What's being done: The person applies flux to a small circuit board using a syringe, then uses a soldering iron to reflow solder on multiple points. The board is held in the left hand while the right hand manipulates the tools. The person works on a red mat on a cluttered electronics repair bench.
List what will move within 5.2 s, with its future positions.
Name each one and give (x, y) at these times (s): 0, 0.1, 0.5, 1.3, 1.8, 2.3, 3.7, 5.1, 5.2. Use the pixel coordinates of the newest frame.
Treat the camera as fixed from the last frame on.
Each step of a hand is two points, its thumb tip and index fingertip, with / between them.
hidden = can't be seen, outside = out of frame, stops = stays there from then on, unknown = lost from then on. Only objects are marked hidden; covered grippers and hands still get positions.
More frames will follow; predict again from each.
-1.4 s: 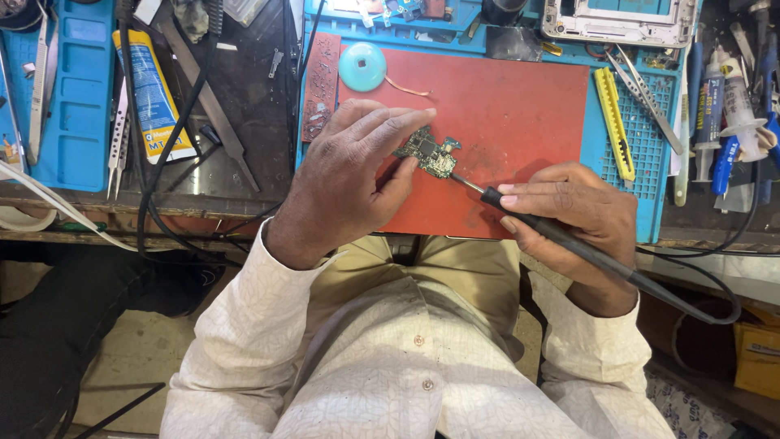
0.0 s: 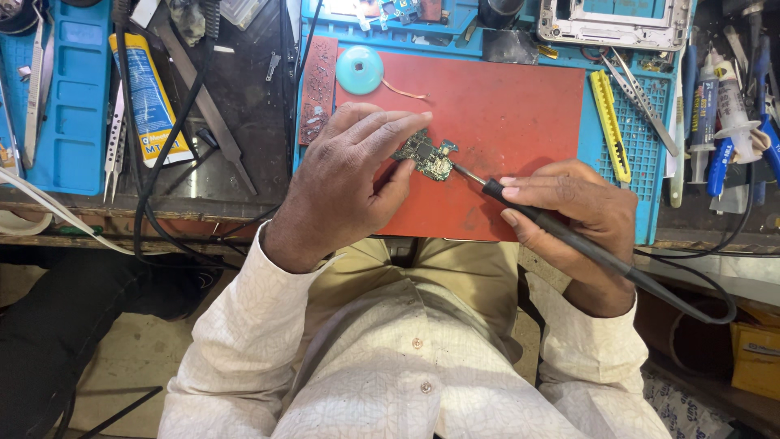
left hand: (405, 167)/(425, 110) (406, 166)/(425, 112) (406, 167)/(426, 111) (408, 168)/(426, 112) (407, 167)/(427, 113) (408, 169)/(428, 114) (407, 168)/(427, 112) (417, 177)/(416, 116) (420, 171)/(412, 112)
right hand: (509, 218)/(509, 187) (509, 218)/(508, 186) (509, 220)/(508, 188) (504, 215)/(504, 186) (500, 215)/(501, 186) (499, 218)/(499, 187) (493, 222)/(493, 189) (506, 187)/(505, 171) (502, 183)/(503, 164)

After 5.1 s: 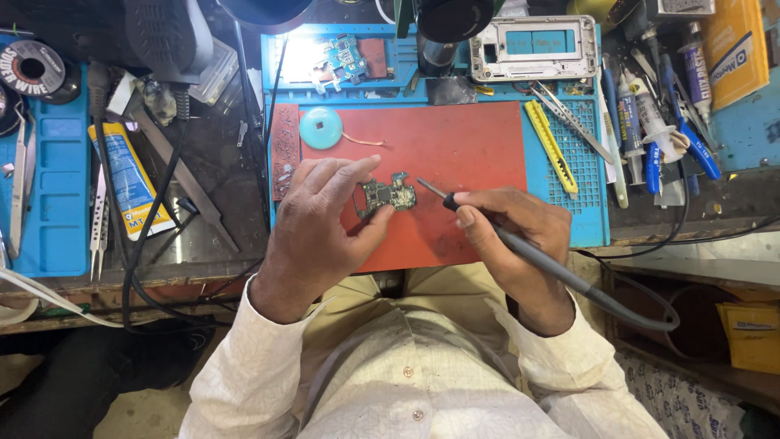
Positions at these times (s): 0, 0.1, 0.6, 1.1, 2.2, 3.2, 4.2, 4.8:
black soldering iron: (512, 241) (509, 240) (489, 247) (481, 254) (487, 247) (481, 242) (477, 238) (476, 238)
left hand: (384, 213)/(374, 160) (386, 207)/(370, 156) (383, 214)/(371, 154) (382, 213)/(374, 170) (383, 217)/(376, 159) (385, 216)/(371, 141) stops
right hand: (466, 211)/(463, 196) (461, 209)/(460, 191) (440, 220)/(442, 201) (434, 229)/(437, 206) (435, 227)/(437, 204) (436, 222)/(435, 199) stops

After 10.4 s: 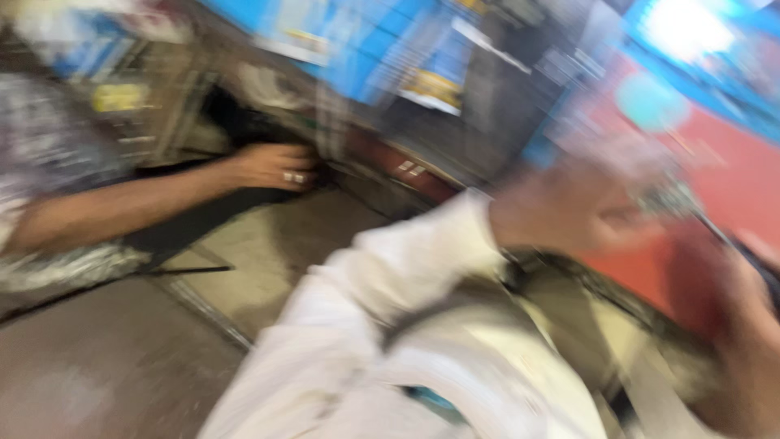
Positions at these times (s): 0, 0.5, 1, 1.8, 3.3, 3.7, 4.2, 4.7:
small green circuit board: (667, 198) (677, 210) stops
black soldering iron: (756, 261) outside outside outside outside outside outside outside
left hand: (670, 228)/(709, 157) (652, 233)/(724, 160) stops
right hand: (718, 262)/(732, 252) (719, 277)/(738, 268) (717, 273)/(741, 260) (722, 267)/(743, 256) (723, 261)/(747, 246) (718, 260)/(742, 245) (719, 257)/(744, 240) (711, 259)/(736, 242)

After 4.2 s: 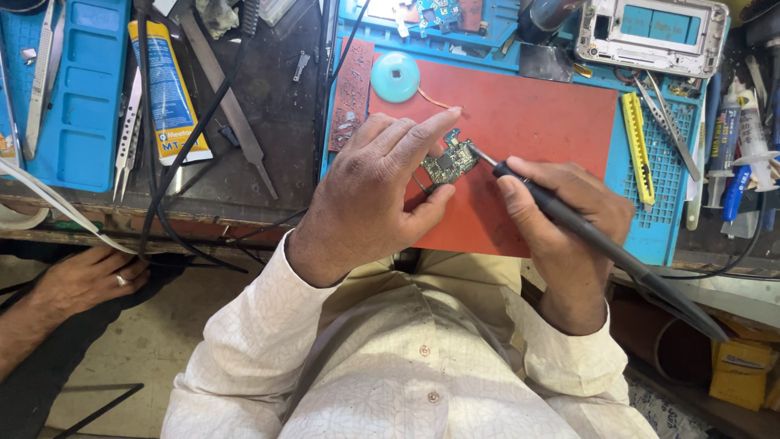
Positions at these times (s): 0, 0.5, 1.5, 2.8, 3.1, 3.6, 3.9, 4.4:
small green circuit board: (450, 160) (449, 160) (451, 161) (460, 174) (459, 171) (458, 175) stops
black soldering iron: (575, 224) (571, 229) (569, 225) (616, 229) (615, 234) (614, 228) (609, 238) (606, 237)
left hand: (444, 192)/(454, 110) (447, 192)/(453, 109) (444, 192)/(455, 109) (433, 193)/(468, 122) (423, 183)/(473, 120) (417, 178)/(463, 119) (421, 175)/(465, 120) (427, 178)/(466, 120)
right hand: (501, 185)/(511, 162) (496, 191)/(506, 167) (498, 183)/(509, 162) (535, 203)/(541, 181) (531, 211)/(534, 187) (530, 203)/(533, 180) (523, 213)/(527, 190) (521, 214)/(525, 189)

